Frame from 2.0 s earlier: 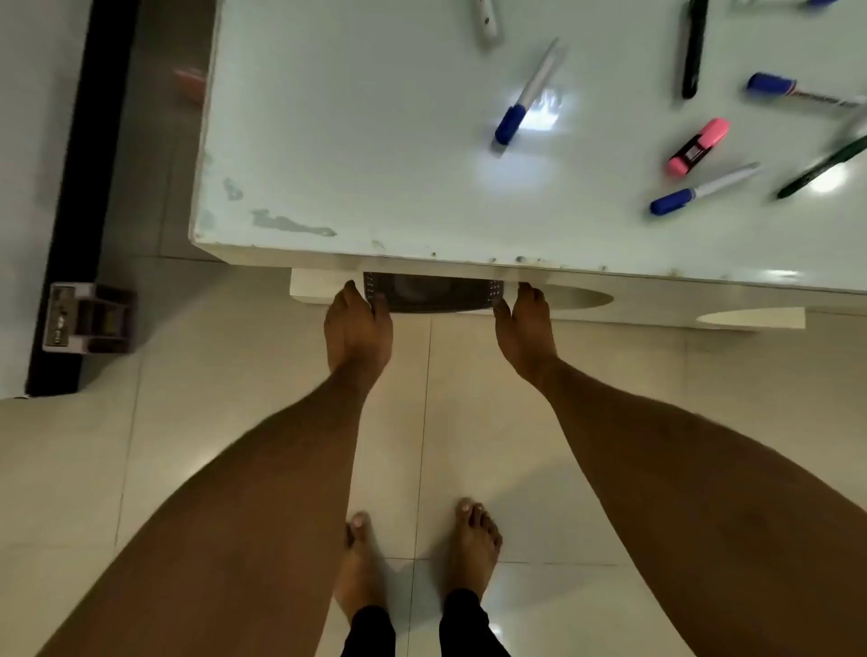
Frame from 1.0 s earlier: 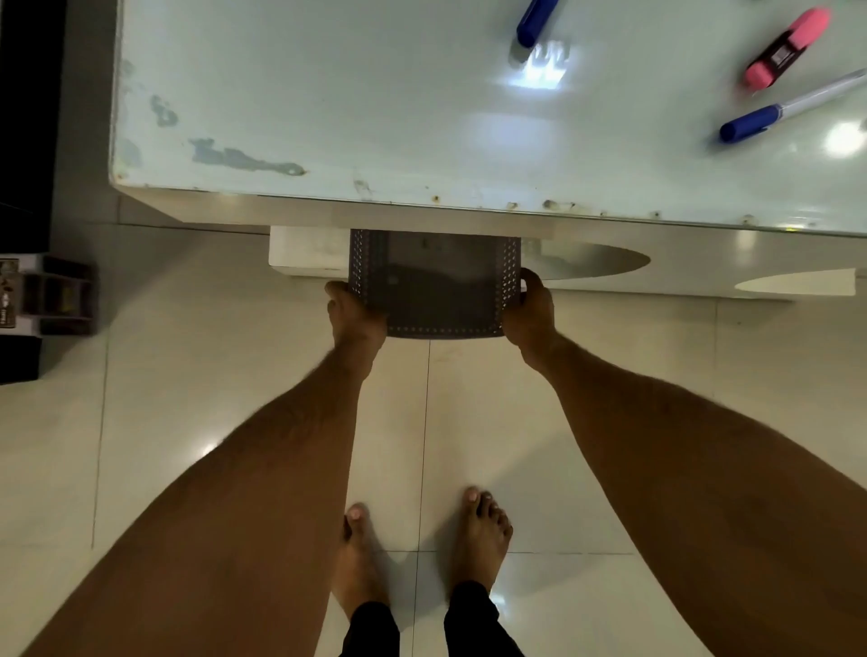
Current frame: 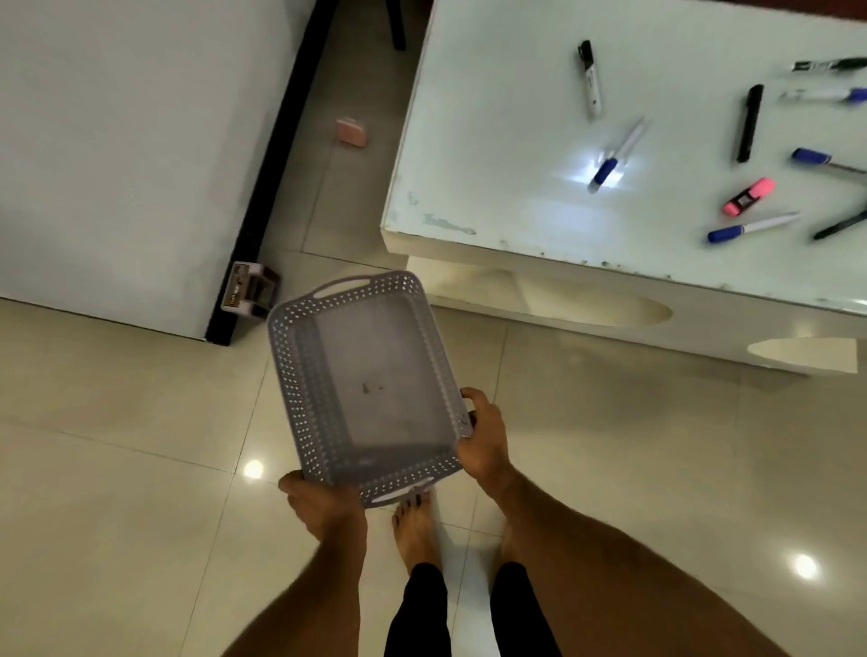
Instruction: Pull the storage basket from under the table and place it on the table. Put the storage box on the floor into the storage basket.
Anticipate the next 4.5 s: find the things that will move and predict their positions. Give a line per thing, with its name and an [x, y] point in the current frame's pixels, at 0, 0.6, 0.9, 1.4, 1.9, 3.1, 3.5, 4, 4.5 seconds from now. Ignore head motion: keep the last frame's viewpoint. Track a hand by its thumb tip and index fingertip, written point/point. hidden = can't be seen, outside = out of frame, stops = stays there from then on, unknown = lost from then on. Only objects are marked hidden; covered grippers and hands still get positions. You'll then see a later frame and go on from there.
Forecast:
gray perforated storage basket: [370, 387] [372, 238] [455, 180] [503, 146] [535, 143] [563, 158] stops
left hand: [344, 476]/[313, 476] [307, 322]/[282, 321] [379, 255]/[362, 238] [433, 187]/[423, 177] [463, 179]/[458, 164] [278, 126]/[261, 138] [182, 183]/[198, 207] [203, 271]/[220, 274] [232, 287]/[242, 284]
right hand: [436, 427]/[452, 395] [448, 307]/[471, 259] [532, 245]/[539, 218] [576, 184]/[586, 170] [600, 185]/[617, 165] [428, 101]/[439, 37] [287, 129]/[283, 90] [257, 217]/[259, 200] [258, 279]/[263, 270]

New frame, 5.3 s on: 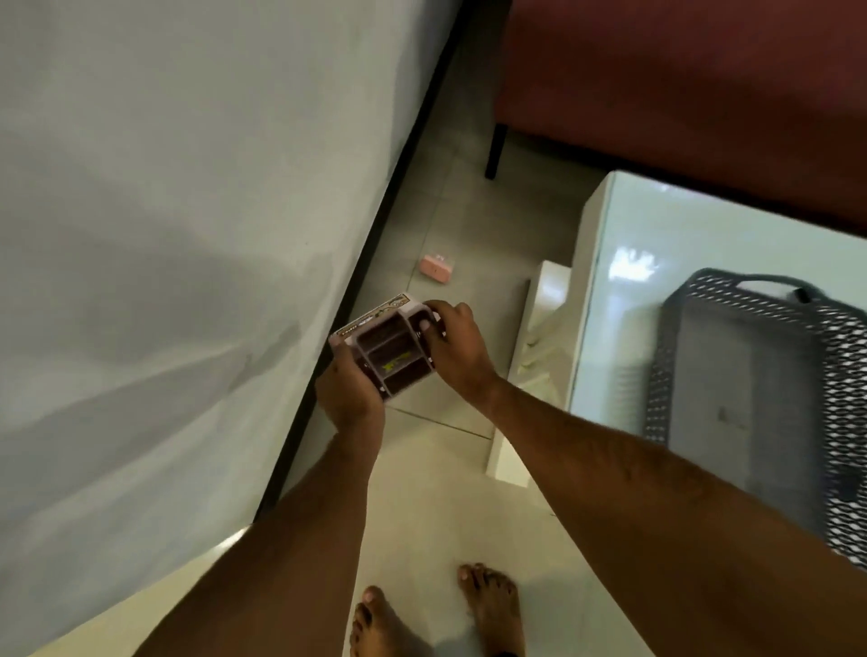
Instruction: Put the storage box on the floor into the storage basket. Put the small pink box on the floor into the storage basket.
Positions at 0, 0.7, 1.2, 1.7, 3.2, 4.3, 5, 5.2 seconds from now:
mauve compartment pen holder: [389, 348] [797, 311] [749, 334] [743, 326] [732, 331] stops
small pink box: [435, 268] [435, 268] [435, 268] [435, 268] [435, 268] [463, 218] [749, 143] outside
left hand: [335, 338]/[363, 346] [760, 291]/[738, 292] [741, 340]/[726, 301] [735, 333]/[707, 294] [435, 183]/[417, 196] [452, 206]/[451, 218] [750, 110]/[720, 137] outside/[850, 185]
right hand: [428, 320]/[422, 309] outside/[849, 312] [825, 319]/[788, 345] [819, 313]/[785, 335] [498, 181]/[507, 188] [468, 220]/[477, 209] [744, 164]/[766, 156] outside

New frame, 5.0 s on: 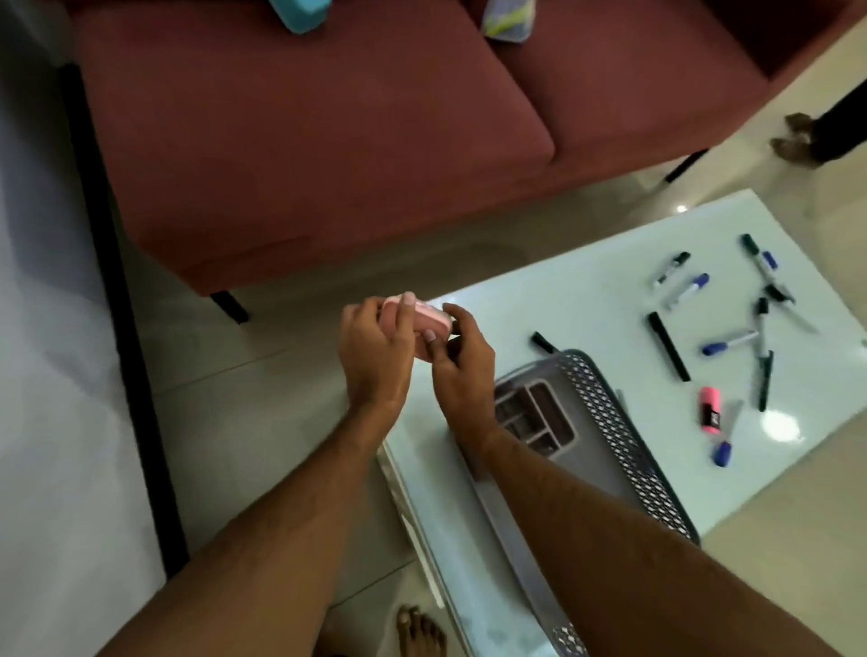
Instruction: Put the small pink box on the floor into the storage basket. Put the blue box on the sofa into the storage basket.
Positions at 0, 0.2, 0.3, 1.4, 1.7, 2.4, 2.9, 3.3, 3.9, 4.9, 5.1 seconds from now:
small pink box: [420, 322] [530, 337] [575, 350] [508, 488] [532, 500] stops
blue box with pale lid: [299, 14] [299, 14] [299, 14] [299, 14] [299, 14] [299, 14] [299, 14] [299, 14] [296, 14] [352, 124] [395, 181]
left hand: [402, 295]/[398, 311] [517, 311]/[507, 314] [569, 323]/[549, 320] [420, 526]/[409, 533] [551, 528]/[515, 525] [459, 285]/[423, 274] [224, 89]/[205, 99] [203, 15]/[194, 39] outside [306, 72]/[296, 50] [360, 118]/[357, 118]
right hand: [429, 331]/[441, 308] [542, 348]/[556, 329] [589, 362]/[599, 342] [536, 487]/[532, 474] [539, 486]/[535, 471] [525, 276]/[533, 273] [351, 100]/[377, 107] [308, 17]/[335, 35] outside [342, 50]/[349, 45] [399, 123]/[394, 105]

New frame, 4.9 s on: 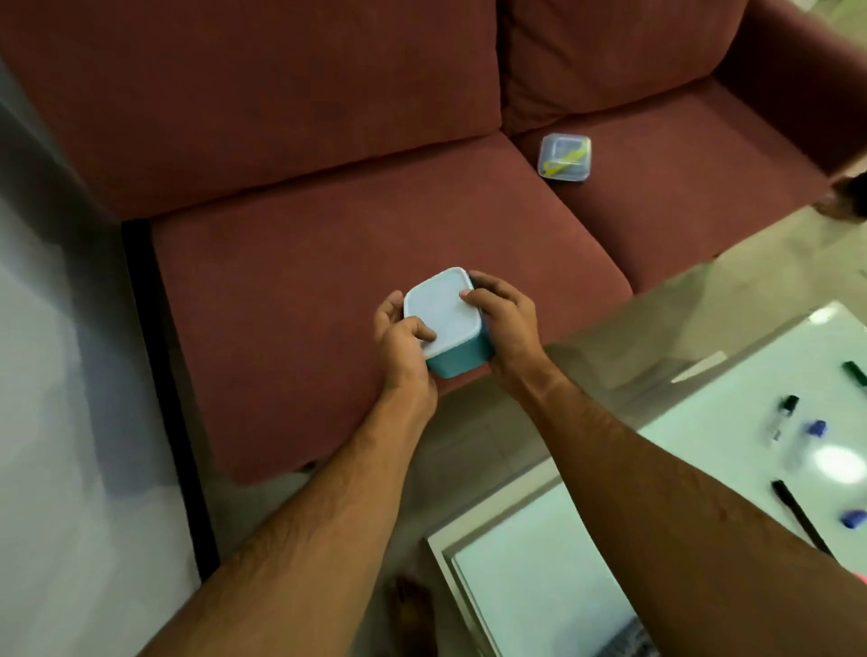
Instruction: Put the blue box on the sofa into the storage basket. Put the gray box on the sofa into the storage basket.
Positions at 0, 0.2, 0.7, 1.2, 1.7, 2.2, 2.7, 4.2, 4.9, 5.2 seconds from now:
blue box with pale lid: [447, 321] [503, 387] [677, 551] outside outside outside outside hidden hidden hidden
left hand: [432, 333]/[411, 296] [493, 379]/[479, 361] [667, 551]/[637, 523] outside outside outside outside [468, 249]/[458, 255] [514, 135]/[506, 150] [540, 116]/[528, 135]
right hand: [462, 299]/[464, 284] [533, 376]/[522, 351] [720, 552]/[709, 522] outside outside outside outside [610, 255]/[603, 258] [578, 154]/[589, 166] [576, 147]/[603, 155]

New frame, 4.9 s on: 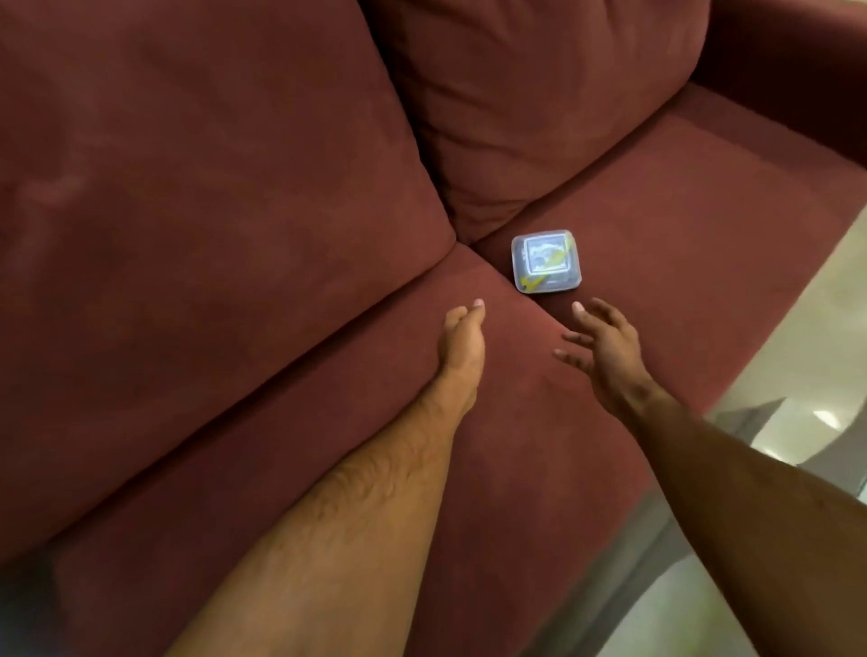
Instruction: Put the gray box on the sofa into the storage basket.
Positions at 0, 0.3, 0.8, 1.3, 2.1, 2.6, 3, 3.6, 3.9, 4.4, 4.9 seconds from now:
clear box with gray lid: [546, 261] [546, 261] [545, 263] [515, 290] [462, 618] outside outside outside outside outside outside
left hand: [478, 304]/[472, 310] [505, 250]/[495, 263] [532, 237]/[523, 263] [476, 274]/[496, 287] [407, 619]/[432, 650] outside outside outside outside outside outside
right hand: [571, 305]/[587, 301] [562, 271]/[598, 261] [548, 274]/[565, 261] [549, 284]/[546, 280] [518, 602]/[505, 593] outside outside outside outside outside outside

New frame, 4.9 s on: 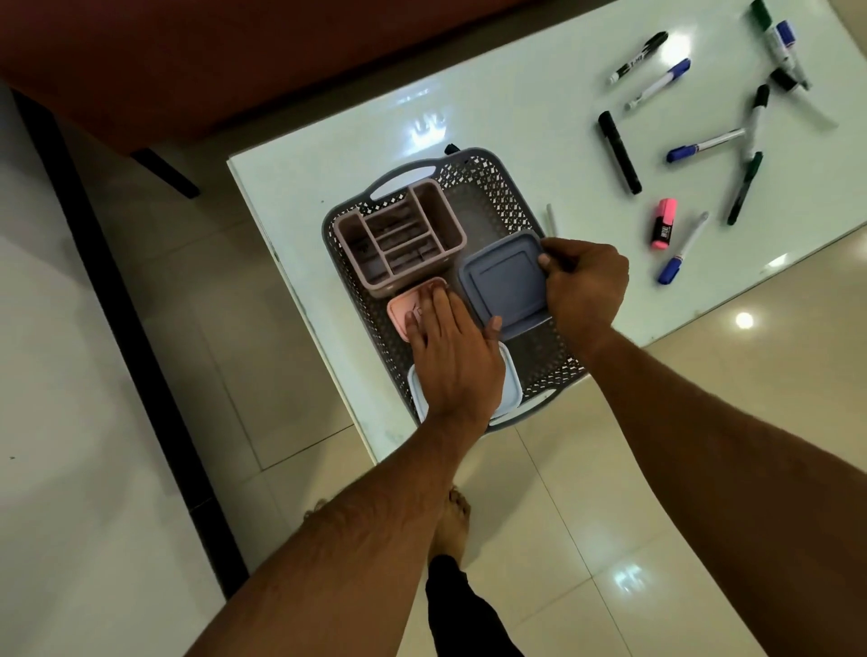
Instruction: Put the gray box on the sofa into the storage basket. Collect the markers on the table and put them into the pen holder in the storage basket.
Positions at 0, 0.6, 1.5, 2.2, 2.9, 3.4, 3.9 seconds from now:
clear box with gray lid: [507, 283] [491, 288] stops
all-black marker: [620, 152] [620, 152] [620, 152] [620, 152] [605, 137] [580, 143] [529, 218]
blue-capped marker with printed barrel: [704, 145] [704, 145] [704, 145] [704, 145] [703, 144] [695, 101] [660, 98]
white marker with blue cap: [658, 84] [658, 84] [658, 84] [658, 84] [658, 84] [658, 84] [680, 86]
left hand: [492, 316]/[444, 292] [489, 318]/[436, 292] [484, 327]/[446, 317] [558, 255]/[540, 223] [642, 134]/[607, 145] [601, 154]/[587, 149] [565, 222]/[549, 224]
right hand: [548, 257]/[547, 238] [534, 271]/[527, 262] [483, 296]/[489, 268] [581, 199]/[573, 184] [705, 165]/[679, 139] [704, 116]/[663, 105] [673, 95]/[650, 96]

